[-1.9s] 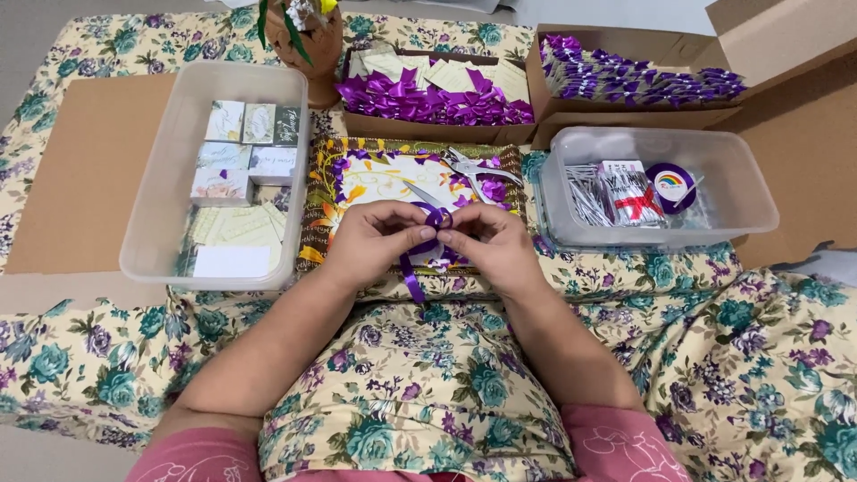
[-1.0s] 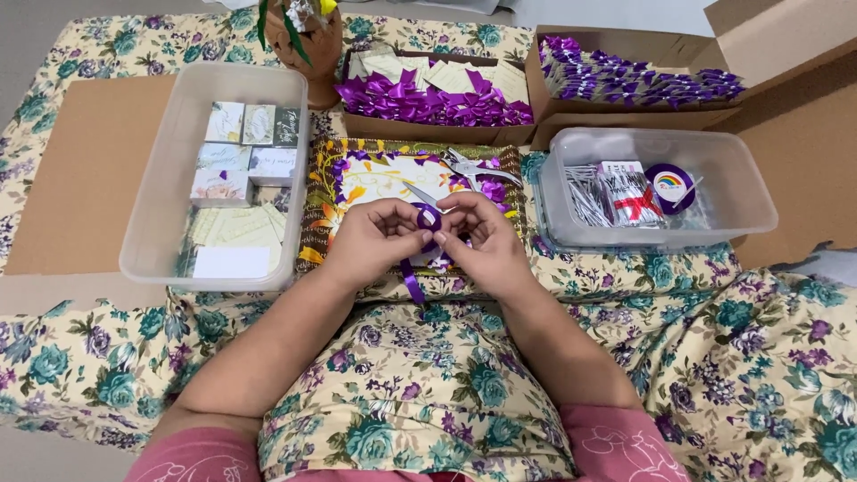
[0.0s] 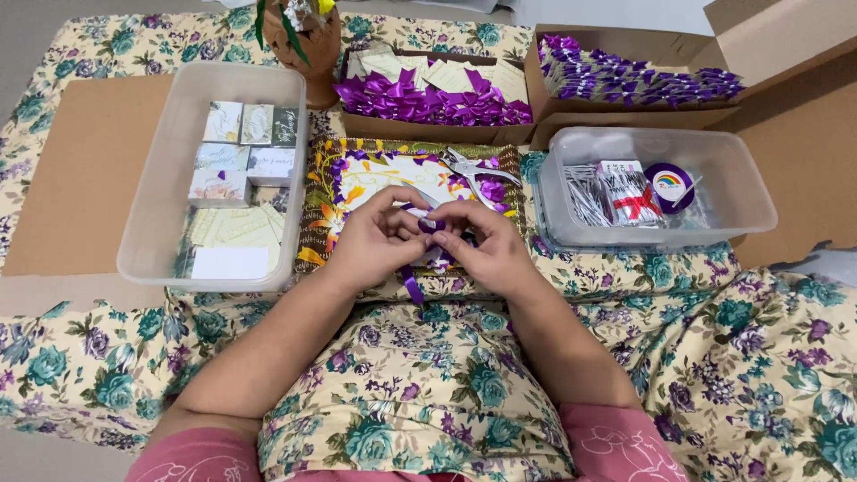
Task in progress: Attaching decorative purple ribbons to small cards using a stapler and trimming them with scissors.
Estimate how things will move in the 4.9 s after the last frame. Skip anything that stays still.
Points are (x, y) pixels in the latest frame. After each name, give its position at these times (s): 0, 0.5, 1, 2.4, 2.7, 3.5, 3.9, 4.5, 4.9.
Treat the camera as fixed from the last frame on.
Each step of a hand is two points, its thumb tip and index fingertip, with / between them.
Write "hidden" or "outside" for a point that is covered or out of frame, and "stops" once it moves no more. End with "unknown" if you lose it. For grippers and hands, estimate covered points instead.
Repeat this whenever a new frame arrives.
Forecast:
silver twist tie: hidden hidden hidden hidden hidden (597, 182) (594, 156) (432, 223) (427, 236)
left hand: (429, 244)/(427, 207) (424, 246)/(422, 228) (428, 249)/(426, 230) (421, 248)/(426, 231) (423, 248)/(426, 231) (429, 247)/(430, 232) (430, 246)/(431, 232) (422, 246)/(425, 230) (419, 239)/(418, 223)
right hand: (435, 236)/(429, 216) (435, 238)/(431, 229) (436, 241)/(437, 221) (585, 209)/(587, 207) (598, 194)/(600, 189) (603, 185)/(600, 187) (601, 167)/(602, 162) (439, 234)/(432, 211) (431, 248)/(429, 221)

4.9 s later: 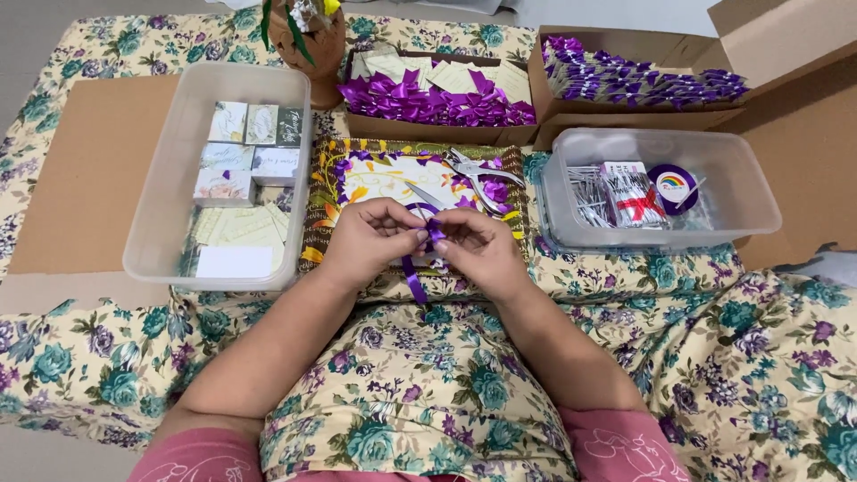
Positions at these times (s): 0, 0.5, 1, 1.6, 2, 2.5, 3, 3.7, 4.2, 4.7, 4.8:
silver twist tie: (431, 237) (441, 247) (443, 251) (429, 232) (430, 228) (432, 229) (433, 229) (435, 245) (434, 245) (434, 238) (434, 238)
right hand: (435, 249)/(433, 222) (439, 229)/(439, 221) (431, 231)/(433, 218) (429, 232)/(429, 218) (435, 226)/(433, 222) (436, 227)/(434, 223) (440, 221)/(438, 219) (437, 224)/(436, 221) (438, 227)/(437, 220) (440, 245)/(434, 242) (437, 250)/(433, 246)

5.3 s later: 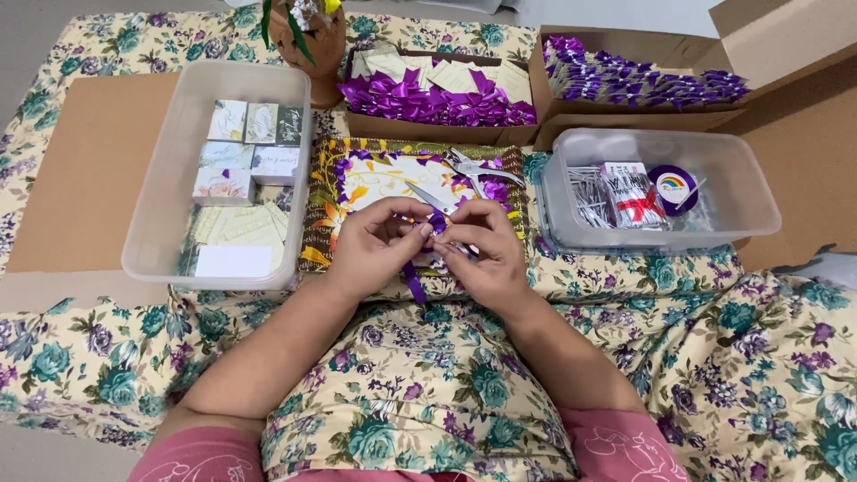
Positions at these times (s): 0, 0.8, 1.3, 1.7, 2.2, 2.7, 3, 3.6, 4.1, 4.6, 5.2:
left hand: (428, 230)/(430, 212) (426, 234)/(429, 198) (428, 235)/(430, 198) (432, 242)/(431, 205) (429, 235)/(424, 196) (433, 234)/(423, 183) (431, 236)/(423, 185) (425, 224)/(434, 210) (432, 230)/(435, 224) (426, 228)/(437, 226) (426, 218)/(433, 219)
right hand: (440, 244)/(441, 239) (442, 238)/(439, 234) (449, 232)/(456, 221) (451, 240)/(445, 231) (442, 256)/(445, 229) (445, 237)/(441, 227) (436, 240)/(437, 221) (446, 230)/(445, 222) (440, 233)/(445, 214) (445, 233)/(450, 224) (440, 246)/(437, 243)

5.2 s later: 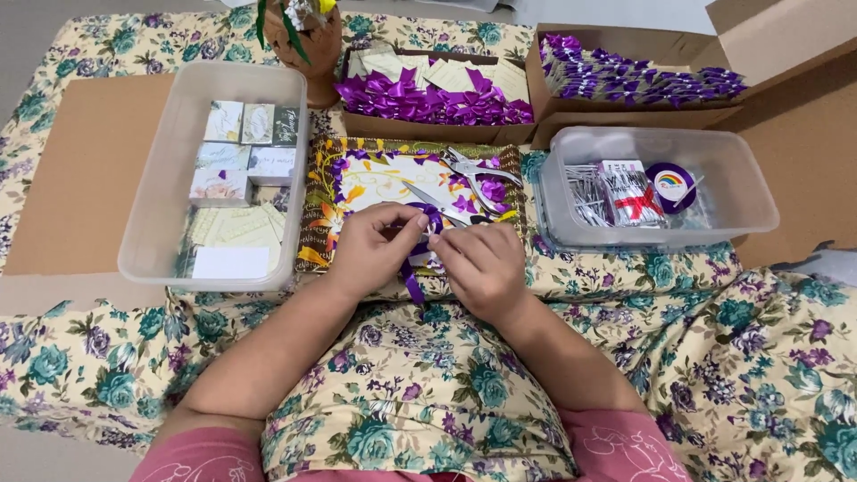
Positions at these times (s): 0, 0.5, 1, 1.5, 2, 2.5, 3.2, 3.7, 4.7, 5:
small purple ribbon bow: (433, 221) (431, 223) (431, 219) (433, 225) (434, 228) (436, 228) (433, 243) (439, 242) (438, 232) (443, 241)
left hand: (422, 218)/(429, 219) (420, 217)/(426, 220) (414, 215)/(427, 218) (421, 223)/(426, 223) (421, 225)/(432, 223) (423, 231)/(434, 224) (433, 246)/(443, 235) (433, 243)/(446, 240) (426, 234)/(435, 229) (432, 236)/(443, 238)

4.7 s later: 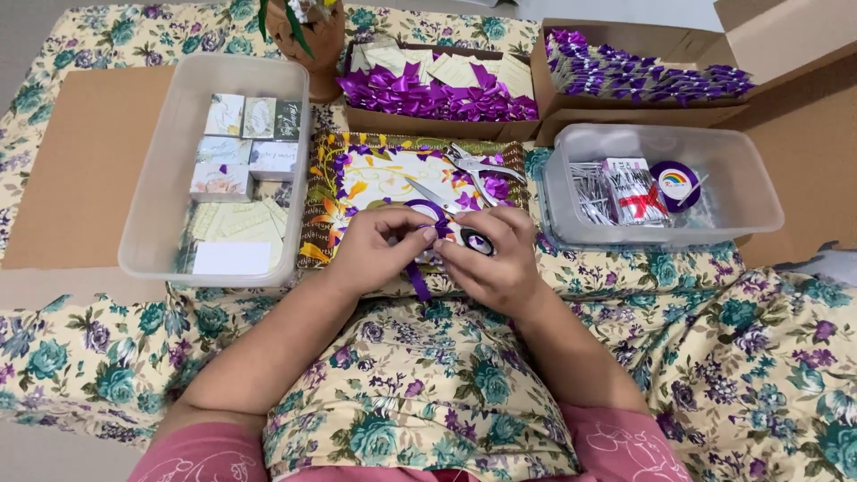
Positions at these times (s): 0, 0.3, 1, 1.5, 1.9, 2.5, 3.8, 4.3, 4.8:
small purple ribbon bow: (442, 230) (447, 239) (455, 251) (456, 249) (452, 245) (449, 238) (440, 227) stops
left hand: (429, 232)/(439, 227) (436, 234)/(447, 236) (444, 249)/(452, 252) (446, 245)/(453, 239) (441, 238)/(447, 232) (439, 235)/(445, 228) (435, 236)/(432, 226) (436, 236)/(438, 231) (436, 239)/(436, 235)
right hand: (445, 254)/(440, 247) (443, 260)/(436, 255) (460, 224)/(458, 195) (463, 234)/(452, 231) (457, 237)/(452, 230) (453, 241)/(446, 230) (440, 236)/(446, 232) (444, 239)/(444, 240) (447, 240)/(453, 229)

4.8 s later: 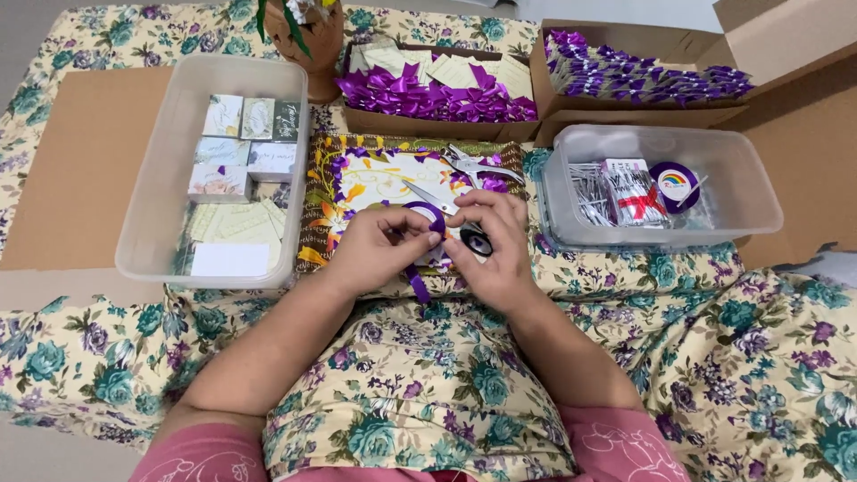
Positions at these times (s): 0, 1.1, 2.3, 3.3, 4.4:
left hand: (436, 238)/(436, 234) (438, 237)/(435, 230) (428, 229)/(431, 220) (432, 220)/(436, 215) (426, 228)/(433, 229)
right hand: (446, 239)/(452, 228) (448, 233)/(448, 224) (446, 248)/(450, 244) (440, 247)/(444, 244) (434, 253)/(438, 252)

